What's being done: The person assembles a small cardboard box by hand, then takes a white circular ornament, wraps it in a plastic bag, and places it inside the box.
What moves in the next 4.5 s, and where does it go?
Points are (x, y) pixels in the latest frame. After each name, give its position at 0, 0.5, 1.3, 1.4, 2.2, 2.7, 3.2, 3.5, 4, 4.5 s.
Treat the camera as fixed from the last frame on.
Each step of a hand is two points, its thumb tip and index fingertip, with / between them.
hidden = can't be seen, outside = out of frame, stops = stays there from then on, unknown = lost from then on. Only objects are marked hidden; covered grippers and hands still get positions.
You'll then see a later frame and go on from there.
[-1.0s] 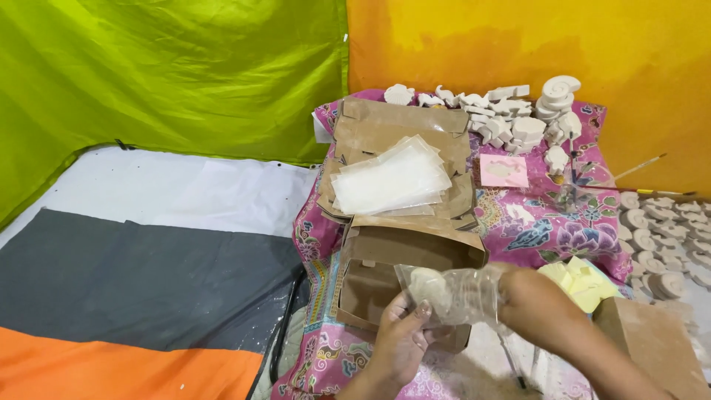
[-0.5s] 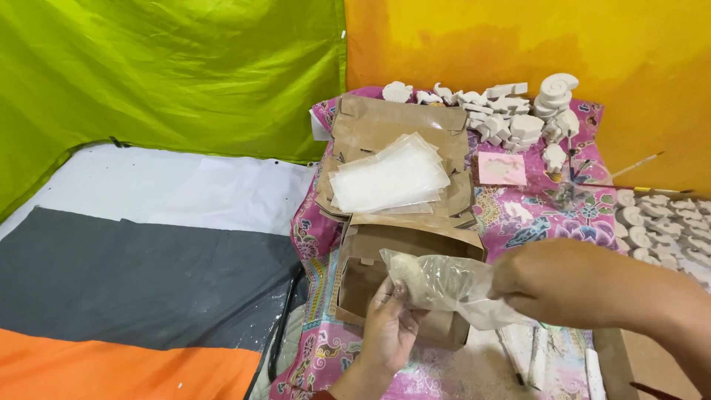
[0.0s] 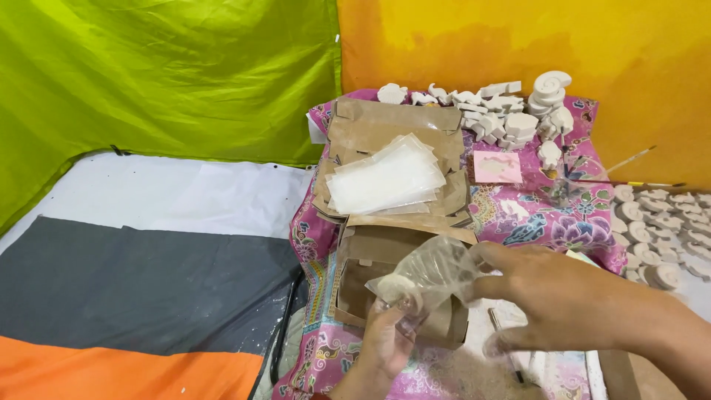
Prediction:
clear plastic bag: (428, 278) (448, 289) (481, 333) (485, 338) (488, 381) (454, 385) (468, 352) (495, 336) (470, 381) (470, 392)
white circular ornament: (399, 294) (424, 319) (469, 351) (477, 355) hidden hidden hidden hidden (473, 344) (469, 349)
small brown cardboard box with hinged lid: (402, 278) (402, 278) (402, 278) (402, 278) (402, 278) (383, 270) (378, 281) stops
left hand: (410, 300)/(407, 284) (416, 324)/(403, 281) (458, 327)/(469, 313) (461, 325)/(465, 314) (458, 393)/(453, 388) (427, 389)/(425, 384) (444, 368)/(443, 359) (479, 323)/(472, 318) outside outside/(460, 385)
right hand: (504, 341)/(476, 297) (512, 280)/(514, 279) (519, 334)/(517, 327) (524, 338)/(524, 332) (510, 344)/(490, 325) (443, 307)/(441, 284) (509, 375)/(479, 309) (508, 342)/(499, 330) outside outside/(470, 398)

